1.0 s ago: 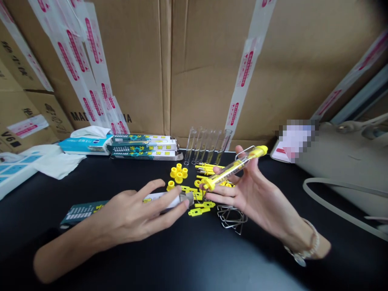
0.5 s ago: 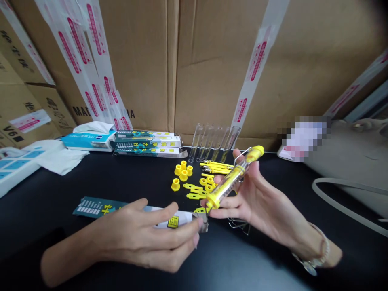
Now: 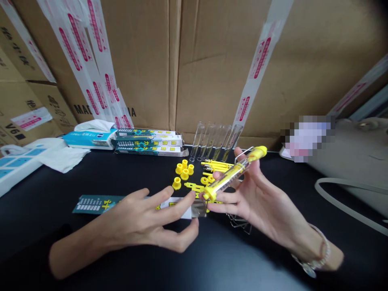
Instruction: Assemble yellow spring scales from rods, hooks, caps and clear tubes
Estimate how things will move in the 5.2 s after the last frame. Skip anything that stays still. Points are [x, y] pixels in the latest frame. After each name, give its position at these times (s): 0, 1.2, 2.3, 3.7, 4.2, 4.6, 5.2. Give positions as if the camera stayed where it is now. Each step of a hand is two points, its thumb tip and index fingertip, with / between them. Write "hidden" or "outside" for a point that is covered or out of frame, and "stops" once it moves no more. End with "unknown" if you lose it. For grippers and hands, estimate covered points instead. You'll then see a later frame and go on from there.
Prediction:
assembled yellow spring scale: [234, 173] [223, 171] [207, 189] [204, 189] [203, 190] hidden hidden
long teal and white spring scale box: [139, 206] [132, 197] [130, 200] [144, 189] [145, 189] [147, 190] [149, 189]
left hand: [172, 216]/[194, 225] [170, 190]/[197, 199] [170, 193]/[201, 200] [184, 192]/[208, 201] [188, 196]/[209, 203] [189, 198]/[211, 203] [187, 196]/[212, 202]
right hand: [253, 156]/[230, 147] [235, 162]/[224, 153] [210, 189]/[204, 181] [208, 193]/[206, 186] [205, 192]/[202, 187] [205, 193]/[201, 190] [209, 189]/[211, 181]

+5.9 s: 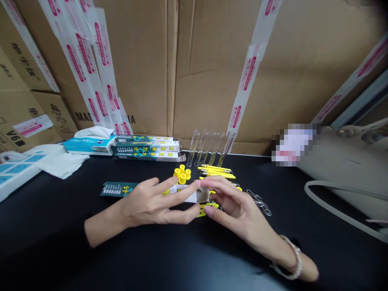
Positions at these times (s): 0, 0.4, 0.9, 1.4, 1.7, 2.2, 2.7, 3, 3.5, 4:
long teal and white spring scale box: [150, 191] [146, 193] [144, 194] [145, 195] [145, 195] [142, 194] [143, 199] [129, 186] [96, 195] [71, 203]
left hand: [184, 204]/[201, 208] [182, 200]/[200, 200] [185, 200]/[201, 199] [184, 199]/[201, 197] [178, 197]/[202, 202] [180, 198]/[199, 203] [187, 203]/[207, 199] [168, 180]/[181, 169] unknown
right hand: [206, 207]/[199, 188] [201, 200]/[199, 187] [204, 200]/[195, 188] [204, 197]/[198, 183] [202, 199]/[198, 187] [204, 205]/[194, 190] [201, 202]/[203, 192] [201, 213]/[198, 187] [206, 219]/[195, 199] [206, 227]/[188, 210]

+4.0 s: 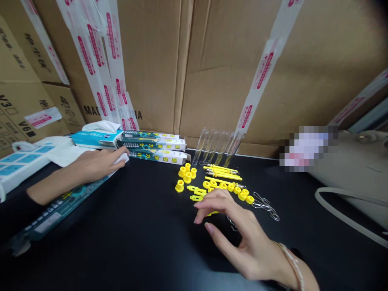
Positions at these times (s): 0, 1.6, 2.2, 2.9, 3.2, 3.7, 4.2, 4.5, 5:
long teal and white spring scale box: [79, 194] [103, 188] [105, 178] stops
left hand: [128, 156]/[123, 156] [105, 180]/[112, 156] unknown
right hand: [212, 227]/[196, 210] [216, 218]/[203, 203] [220, 202]/[211, 192] [242, 185]/[234, 189] [226, 207]/[219, 205] [218, 189]/[212, 188] [215, 192]/[206, 191] [223, 185]/[216, 183] [244, 178]/[234, 179]

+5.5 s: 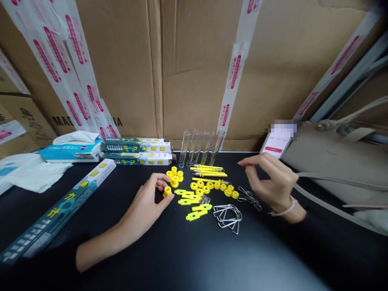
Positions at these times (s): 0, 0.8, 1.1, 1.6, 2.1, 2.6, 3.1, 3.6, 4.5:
yellow rod with metal spring: [209, 180] [209, 179] [208, 179] [202, 179] [183, 190] [164, 181] [165, 185] [165, 185] [170, 190]
yellow ring cap: [206, 189] [206, 189] [206, 189] [206, 189] [206, 189] [209, 184] [196, 193] [181, 205] [179, 198]
left hand: [171, 193]/[168, 182] [167, 189]/[166, 181] [168, 190]/[166, 179] [175, 201]/[177, 174] [171, 197]/[171, 209] [167, 184]/[168, 192] [174, 189]/[176, 191] [175, 191]/[175, 193] [185, 202]/[183, 194]
right hand: [249, 164]/[239, 168] [228, 179]/[223, 179] [227, 181]/[223, 180] [224, 176]/[222, 174] [214, 182]/[209, 171] [211, 186]/[206, 183] [200, 200]/[191, 189] [175, 218]/[180, 205] [183, 205]/[186, 201]

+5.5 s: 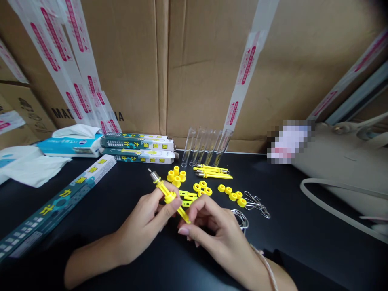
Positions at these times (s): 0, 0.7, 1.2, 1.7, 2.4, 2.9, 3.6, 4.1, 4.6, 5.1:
yellow rod with metal spring: [171, 198] [165, 195] [162, 187] [176, 188] [178, 186] [174, 189] [163, 183] [169, 191] [171, 196] [171, 196]
yellow ring cap: [170, 197] [165, 194] [162, 187] [173, 191] [176, 189] [175, 188] [161, 176] [169, 180] stops
metal wire hook: hidden hidden hidden hidden [246, 189] [243, 188] [182, 196] [180, 228] [176, 239] [174, 236]
left hand: [180, 197]/[179, 202] [177, 192]/[182, 191] [173, 185]/[173, 184] [180, 195]/[173, 200] [182, 196]/[175, 205] [181, 194]/[176, 203] [174, 182]/[164, 191] [181, 189]/[168, 197] [189, 207]/[169, 200] [187, 204]/[168, 196]
right hand: [178, 227]/[190, 226] [232, 168]/[232, 182] [236, 169]/[232, 181] [244, 170]/[249, 179] [248, 198]/[246, 190] [244, 191]/[248, 190] [181, 202]/[189, 201] [192, 218]/[184, 225] [188, 236]/[178, 243] [193, 238]/[174, 242]

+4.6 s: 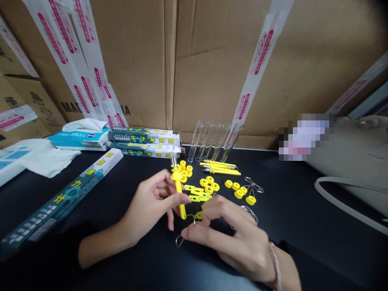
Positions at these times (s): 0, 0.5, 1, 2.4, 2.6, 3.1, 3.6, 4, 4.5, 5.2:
yellow rod with metal spring: [179, 189] [178, 189] [172, 182] [176, 186] [180, 184] [182, 185] [184, 189] [183, 193] [182, 194] [180, 186]
yellow ring cap: [176, 175] [176, 173] [164, 168] [175, 174] [180, 172] [181, 174] [184, 174] [180, 177] [179, 177] [172, 173]
metal wire hook: [184, 232] [183, 229] [186, 211] [183, 210] [185, 209] [185, 212] [184, 216] [189, 218] [188, 219] [187, 213]
left hand: [197, 201]/[176, 193] [195, 197]/[175, 189] [188, 183]/[174, 181] [188, 183]/[178, 189] [192, 188]/[179, 189] [192, 189]/[183, 188] [197, 191]/[184, 192] [200, 192]/[181, 195] [197, 193]/[179, 195] [192, 185]/[184, 189]
right hand: [197, 229]/[186, 236] [202, 231]/[182, 235] [192, 213]/[184, 198] [195, 213]/[184, 202] [196, 217]/[182, 202] [197, 215]/[192, 209] [195, 222]/[199, 224] [196, 225]/[205, 236] [198, 226]/[204, 232] [201, 206]/[200, 209]

